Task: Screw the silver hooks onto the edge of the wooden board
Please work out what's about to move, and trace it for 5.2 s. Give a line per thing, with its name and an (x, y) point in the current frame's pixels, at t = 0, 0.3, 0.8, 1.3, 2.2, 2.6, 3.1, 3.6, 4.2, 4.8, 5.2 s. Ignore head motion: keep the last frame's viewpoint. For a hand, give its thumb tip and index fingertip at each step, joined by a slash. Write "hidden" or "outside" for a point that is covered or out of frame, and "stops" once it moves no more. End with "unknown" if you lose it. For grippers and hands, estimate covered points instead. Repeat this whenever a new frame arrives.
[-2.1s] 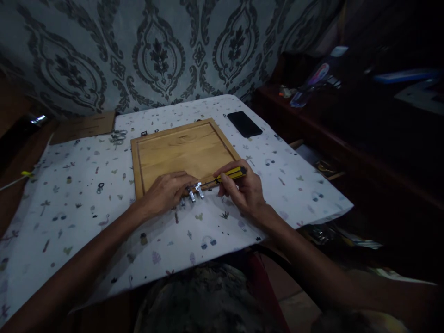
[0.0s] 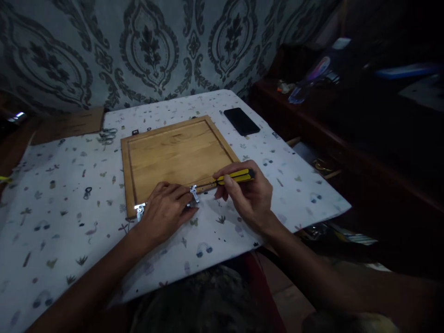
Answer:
yellow and black screwdriver: (232, 179) (230, 179) (217, 175) (206, 170) (194, 167) (195, 163) (201, 164) (203, 161) (199, 163) (195, 165) (193, 166)
right hand: (222, 177)/(223, 174) (220, 177)/(222, 177) (201, 177)/(209, 178) (193, 175)/(200, 169) (186, 163)/(191, 153) (190, 158)/(185, 145) (193, 159)/(189, 146) (193, 156)/(201, 151) (189, 157)/(197, 152) (184, 160)/(197, 154) (184, 161)/(188, 150)

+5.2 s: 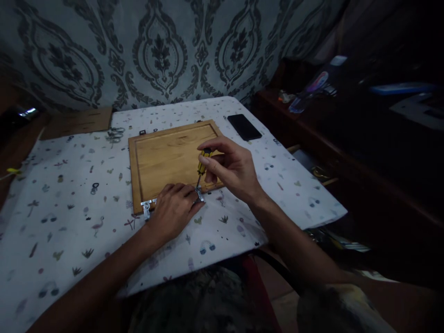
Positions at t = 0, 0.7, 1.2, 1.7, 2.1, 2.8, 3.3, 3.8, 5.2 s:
yellow and black screwdriver: (203, 165) (204, 164) (205, 165) (204, 165) (206, 163) (214, 164) (212, 166) (205, 167) (210, 162)
right hand: (196, 160)/(199, 150) (195, 163)/(202, 152) (195, 163)/(200, 151) (195, 165)/(198, 152) (195, 162)/(207, 156) (202, 162)/(215, 159) (198, 167)/(214, 163) (193, 169)/(203, 162) (201, 157)/(210, 151)

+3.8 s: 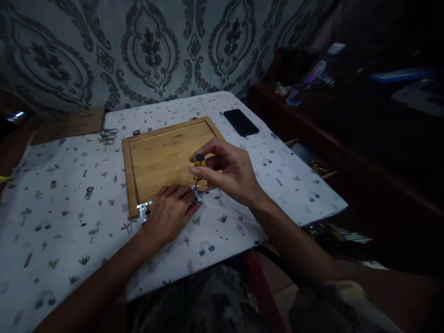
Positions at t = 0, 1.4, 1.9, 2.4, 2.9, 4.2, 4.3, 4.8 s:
yellow and black screwdriver: (199, 167) (204, 162) (200, 165) (201, 166) (201, 167) (209, 167) (208, 167) (207, 163)
right hand: (186, 171)/(197, 162) (194, 158)/(204, 150) (185, 166)/(198, 156) (187, 166)/(206, 161) (192, 164)/(202, 157) (199, 168)/(209, 157) (200, 167)/(209, 157) (202, 158)/(216, 152)

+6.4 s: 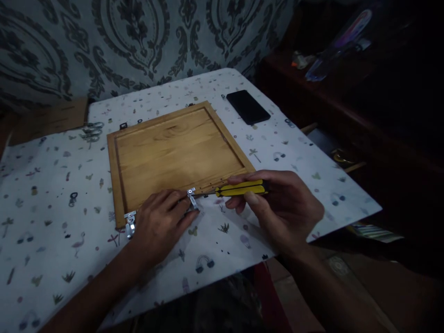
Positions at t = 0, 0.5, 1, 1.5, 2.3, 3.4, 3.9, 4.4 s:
yellow and black screwdriver: (236, 190) (213, 177) (195, 177) (196, 179) (196, 174) (189, 182) (187, 181) (186, 180)
right hand: (242, 191)/(245, 178) (207, 184)/(202, 166) (186, 185)/(194, 174) (185, 184)/(203, 169) (187, 176)/(198, 164) (179, 186)/(188, 166) (176, 183)/(183, 164) (173, 182)/(180, 165)

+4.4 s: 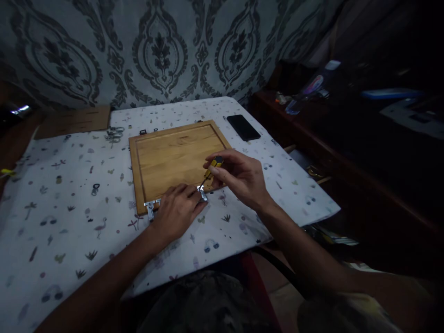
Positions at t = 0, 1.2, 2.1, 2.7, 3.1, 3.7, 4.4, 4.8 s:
yellow and black screwdriver: (212, 169) (223, 171) (218, 171) (218, 170) (220, 167) (214, 168) stops
right hand: (206, 168)/(206, 160) (215, 167)/(223, 162) (211, 168)/(224, 164) (213, 168)/(224, 162) (215, 163)/(224, 159) (205, 167)/(206, 158) (206, 168)/(213, 163) (208, 166)/(218, 163)

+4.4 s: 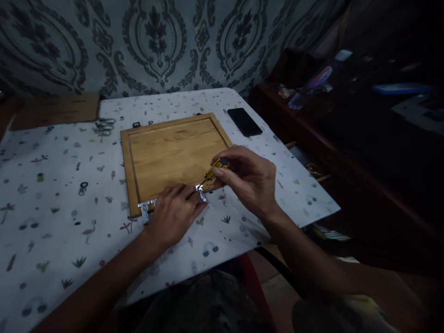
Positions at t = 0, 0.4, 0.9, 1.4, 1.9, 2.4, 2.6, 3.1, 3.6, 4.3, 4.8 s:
yellow and black screwdriver: (214, 171) (218, 170) (217, 170) (218, 170) (224, 166) (231, 169) (228, 169) (226, 169) (222, 171) (233, 171) (225, 173)
right hand: (208, 169)/(214, 163) (210, 166)/(221, 163) (206, 171)/(216, 163) (208, 171)/(218, 166) (217, 164)/(219, 155) (224, 166)/(227, 159) (222, 168)/(226, 160) (211, 172)/(223, 164) (217, 174)/(223, 167) (226, 169)/(237, 165) (219, 171)/(230, 167)

